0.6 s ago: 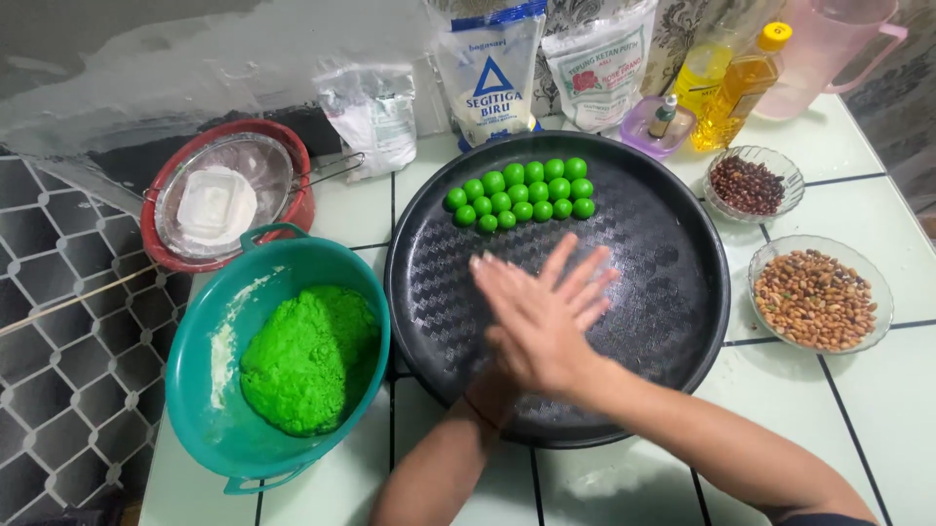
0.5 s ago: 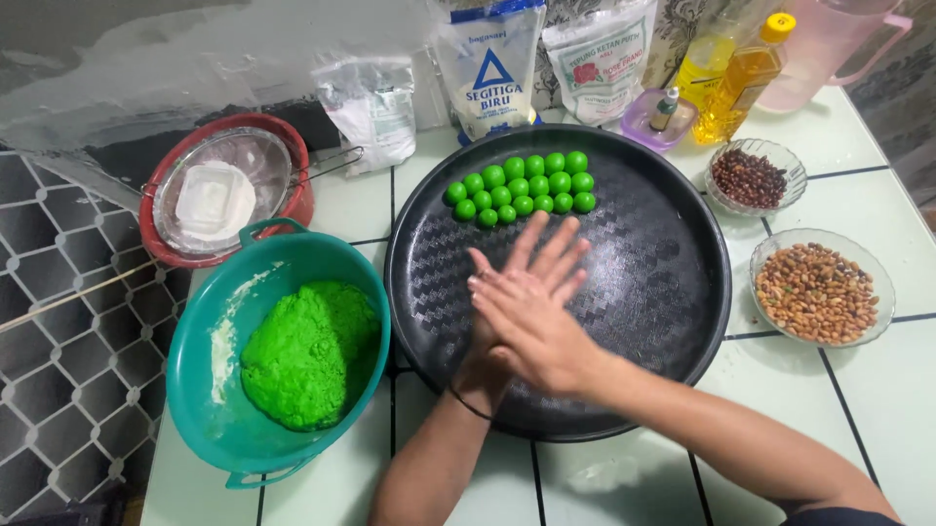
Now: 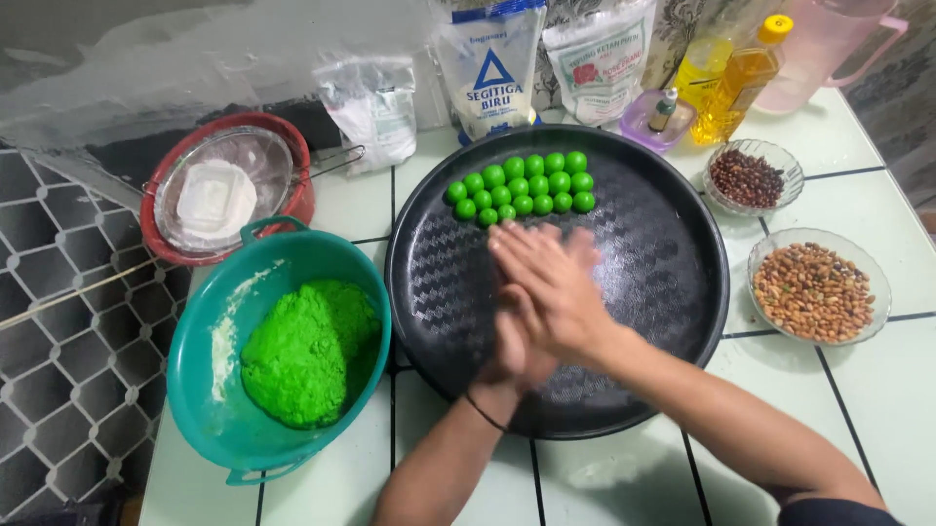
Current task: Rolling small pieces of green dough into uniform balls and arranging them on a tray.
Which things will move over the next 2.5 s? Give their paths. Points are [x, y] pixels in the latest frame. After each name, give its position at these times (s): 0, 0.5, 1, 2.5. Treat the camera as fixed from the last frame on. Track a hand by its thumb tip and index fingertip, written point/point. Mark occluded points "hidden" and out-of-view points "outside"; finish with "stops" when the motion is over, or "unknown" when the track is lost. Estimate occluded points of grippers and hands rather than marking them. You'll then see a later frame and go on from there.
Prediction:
left hand: [490, 254]/[554, 224] [502, 260]/[549, 223] [479, 250]/[543, 224] [557, 266]/[548, 235]
right hand: [493, 338]/[477, 293] [499, 338]/[480, 291] [525, 304]/[508, 258] [517, 312]/[497, 257]

